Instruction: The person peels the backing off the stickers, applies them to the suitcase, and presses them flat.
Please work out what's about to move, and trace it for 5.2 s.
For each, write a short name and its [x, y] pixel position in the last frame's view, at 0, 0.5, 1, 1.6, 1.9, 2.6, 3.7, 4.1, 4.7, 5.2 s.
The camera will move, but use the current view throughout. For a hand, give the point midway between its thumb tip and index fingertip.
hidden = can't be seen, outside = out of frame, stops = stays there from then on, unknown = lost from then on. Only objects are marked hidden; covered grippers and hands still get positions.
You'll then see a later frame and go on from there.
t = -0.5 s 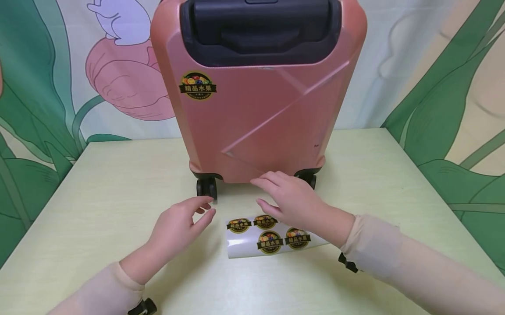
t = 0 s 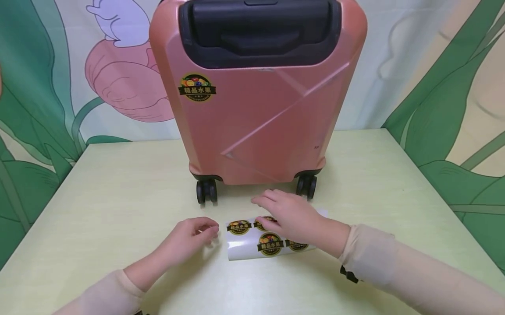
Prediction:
white sticker backing sheet: [279, 236] [280, 235] [281, 233] [287, 234] [287, 232] [289, 232] [288, 232] [288, 231] [286, 229] [284, 234]
round black and gold fruit sticker: [239, 227] [239, 227] [241, 224] [247, 222] [247, 220] [249, 221] [250, 218] [249, 214] [251, 209] [257, 202]
round black and gold fruit sticker: [271, 244] [271, 244] [268, 248] hidden hidden [279, 243] [282, 241] [281, 239] [279, 240] [276, 243]
left hand: [221, 222] [228, 228] [232, 226] [240, 223] [244, 225] [248, 224] [248, 224] [247, 225] [245, 228] [243, 227]
right hand: [255, 206] [250, 220] [244, 224] [245, 223] [246, 222] [251, 223] [252, 218] [253, 213] [256, 205] [262, 193]

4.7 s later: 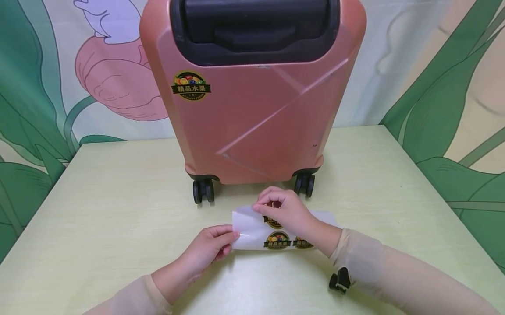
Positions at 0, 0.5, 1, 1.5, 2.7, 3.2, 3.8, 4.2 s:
white sticker backing sheet: [284, 229] [282, 234] [275, 237] [278, 236] stops
round black and gold fruit sticker: [249, 209] [255, 202] [257, 200] [258, 199] [257, 198] [255, 190] [254, 181] [252, 164]
round black and gold fruit sticker: [277, 241] [274, 243] [263, 245] [265, 241] stops
left hand: [243, 228] [241, 227] [231, 226] [229, 225] [246, 201] [244, 195] [241, 185] [236, 169]
right hand: [254, 205] [260, 193] [263, 191] [264, 192] [259, 200] [262, 192] [266, 182] [265, 166]

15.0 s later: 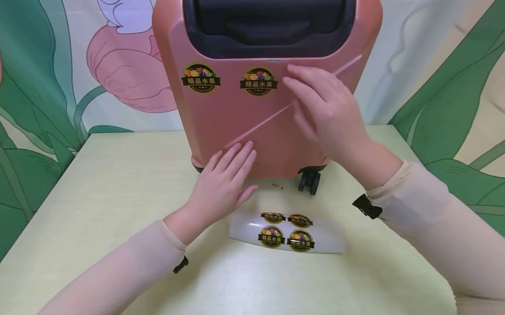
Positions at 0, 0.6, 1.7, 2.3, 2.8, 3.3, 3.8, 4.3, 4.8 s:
white sticker backing sheet: [287, 232] [287, 232] [286, 232] [286, 226] [282, 212] [281, 210] [279, 210] [267, 212] [261, 212]
round black and gold fruit sticker: [271, 236] [271, 236] [275, 237] [274, 229] [270, 211] [268, 207] [266, 205] stops
left hand: [256, 169] [242, 192] [238, 216] [237, 218] [252, 222] [257, 215] [260, 214] [260, 208] [264, 207]
right hand: [286, 95] [286, 166] [277, 224] [277, 220] [274, 206] [273, 203] [271, 201] [267, 206] [265, 208]

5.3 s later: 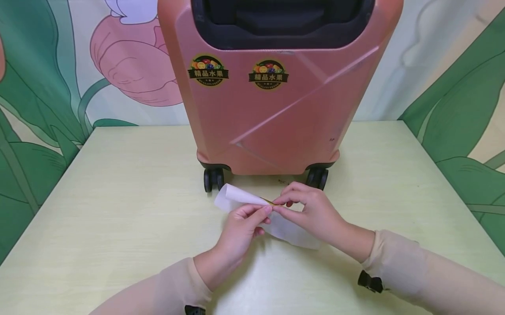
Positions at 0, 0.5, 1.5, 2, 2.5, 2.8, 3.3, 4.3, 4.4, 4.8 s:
white sticker backing sheet: [272, 215] [273, 211] [280, 208] [286, 226] stops
round black and gold fruit sticker: [271, 201] [271, 200] [276, 194] [277, 195] [276, 194] [275, 194] [273, 198] [270, 189] [270, 188] [266, 186]
left hand: [271, 205] [269, 207] [268, 214] [271, 219] [262, 196] [262, 192] [263, 195] [259, 193] [259, 192] [255, 188]
right hand: [272, 205] [273, 204] [282, 190] [281, 189] [281, 188] [280, 190] [277, 197] [283, 186] stops

